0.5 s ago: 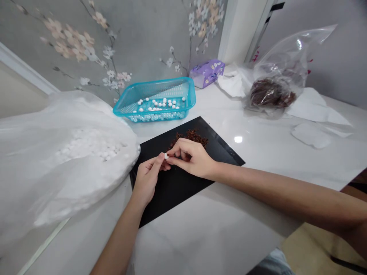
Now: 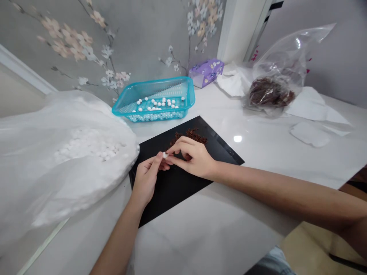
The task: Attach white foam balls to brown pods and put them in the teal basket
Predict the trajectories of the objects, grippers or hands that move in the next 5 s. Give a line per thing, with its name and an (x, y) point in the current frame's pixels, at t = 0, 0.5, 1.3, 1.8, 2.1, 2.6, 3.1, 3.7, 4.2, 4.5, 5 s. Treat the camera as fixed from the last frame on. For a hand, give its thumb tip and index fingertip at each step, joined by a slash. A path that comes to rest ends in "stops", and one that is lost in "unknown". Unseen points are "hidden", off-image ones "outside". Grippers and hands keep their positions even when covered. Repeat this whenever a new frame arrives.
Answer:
white foam ball: (165, 155) (166, 156) (166, 157) (167, 158) (166, 114) hidden hidden hidden hidden hidden hidden
white foam ball: hidden hidden hidden hidden hidden hidden hidden (147, 150) (145, 148) (152, 149) (163, 151)
left hand: (163, 154)/(171, 161) (164, 155)/(172, 162) (163, 155)/(171, 162) (165, 156)/(171, 165) (153, 151)/(168, 155) (156, 154)/(167, 159) (155, 155)/(163, 165) (149, 150)/(154, 152) (143, 149)/(149, 147) (151, 151)/(155, 148) (163, 154)/(163, 148)
right hand: (168, 159)/(167, 155) (170, 161)/(171, 165) (169, 165)/(167, 160) (169, 162)/(174, 163) (168, 119)/(166, 115) (116, 138)/(116, 140) unknown

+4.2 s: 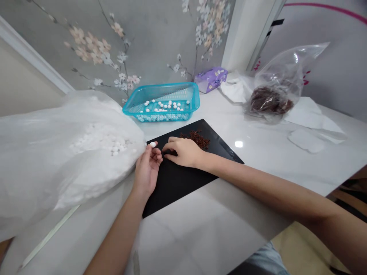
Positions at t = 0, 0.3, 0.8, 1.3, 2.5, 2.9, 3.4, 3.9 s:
white foam ball: (153, 144) (159, 145) (169, 148) stops
left hand: (151, 145)/(156, 144) (158, 146)/(162, 145) (169, 150)/(169, 145) (170, 151)/(170, 146) stops
right hand: (167, 155)/(165, 154) (170, 149)/(171, 152) (174, 144)/(177, 148) (173, 145)/(176, 150) (173, 149)/(177, 150) stops

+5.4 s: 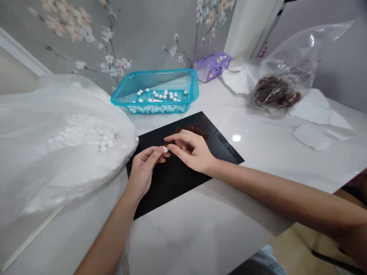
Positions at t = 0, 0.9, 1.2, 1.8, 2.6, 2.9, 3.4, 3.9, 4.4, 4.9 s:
white foam ball: (166, 150) (167, 151) (168, 109) hidden hidden hidden hidden hidden hidden hidden
white foam ball: hidden hidden hidden hidden (156, 141) (159, 144) (162, 146) (163, 147) (166, 147) (169, 149)
left hand: (162, 148)/(166, 151) (165, 150)/(169, 154) (145, 140)/(160, 138) (150, 146)/(156, 152) (148, 142)/(158, 143) (158, 146)/(160, 145) (163, 148)/(161, 146) (165, 149)/(163, 147) (166, 149)/(165, 146) (169, 153)/(168, 148)
right hand: (170, 147)/(165, 142) (168, 156)/(171, 155) (168, 112)/(168, 107) (105, 136)/(101, 134) (158, 142)/(157, 140) (177, 151)/(173, 147) (188, 161)/(187, 163) (175, 151)/(174, 150) (174, 145)/(174, 145) (173, 146)/(175, 149)

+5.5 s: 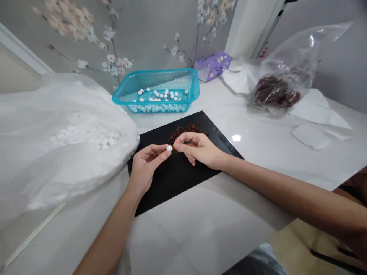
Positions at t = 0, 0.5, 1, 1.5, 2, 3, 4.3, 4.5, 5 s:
left hand: (171, 153)/(168, 148) (171, 154)/(168, 149) (171, 155)/(168, 150) (171, 156)/(168, 151) (168, 150)/(168, 148) (167, 149)/(169, 154) (167, 149)/(170, 156) (167, 150)/(169, 156) (169, 152)/(172, 150)
right hand: (173, 146)/(176, 148) (174, 148)/(177, 149) (173, 151)/(177, 149) (173, 152)/(177, 149) (174, 143)/(178, 149) (173, 159)/(172, 145) stops

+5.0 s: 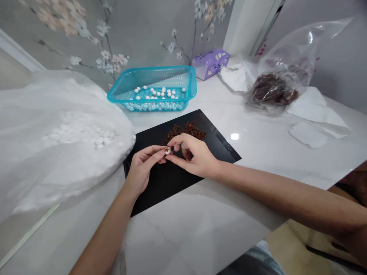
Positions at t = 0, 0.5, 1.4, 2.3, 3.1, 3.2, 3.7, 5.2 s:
white foam ball: (168, 151) (170, 106) hidden hidden hidden hidden hidden hidden
white foam ball: hidden hidden hidden (155, 144) (162, 146) (164, 145) (169, 149) (168, 150)
left hand: (165, 152)/(168, 150) (161, 150)/(168, 150) (159, 154)/(159, 160) (155, 144)/(156, 136) (161, 146)/(162, 142) (164, 147)/(164, 143) (170, 153)/(168, 148) (169, 155)/(167, 149)
right hand: (169, 157)/(170, 149) (171, 108)/(169, 103) (100, 133)/(99, 135) (195, 140)/(197, 141) (181, 149)/(182, 148) (175, 148)/(177, 149) stops

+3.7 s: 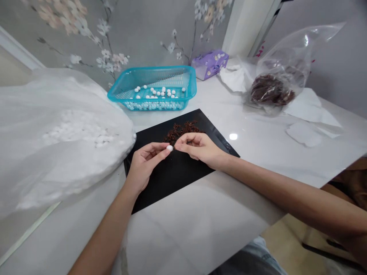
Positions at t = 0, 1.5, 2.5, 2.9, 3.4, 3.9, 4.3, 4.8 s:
right hand: (175, 148)/(177, 149) (175, 146)/(178, 147) (177, 157)/(177, 155) (180, 146)/(179, 144) (179, 145)/(176, 145) (180, 149)/(178, 153) stops

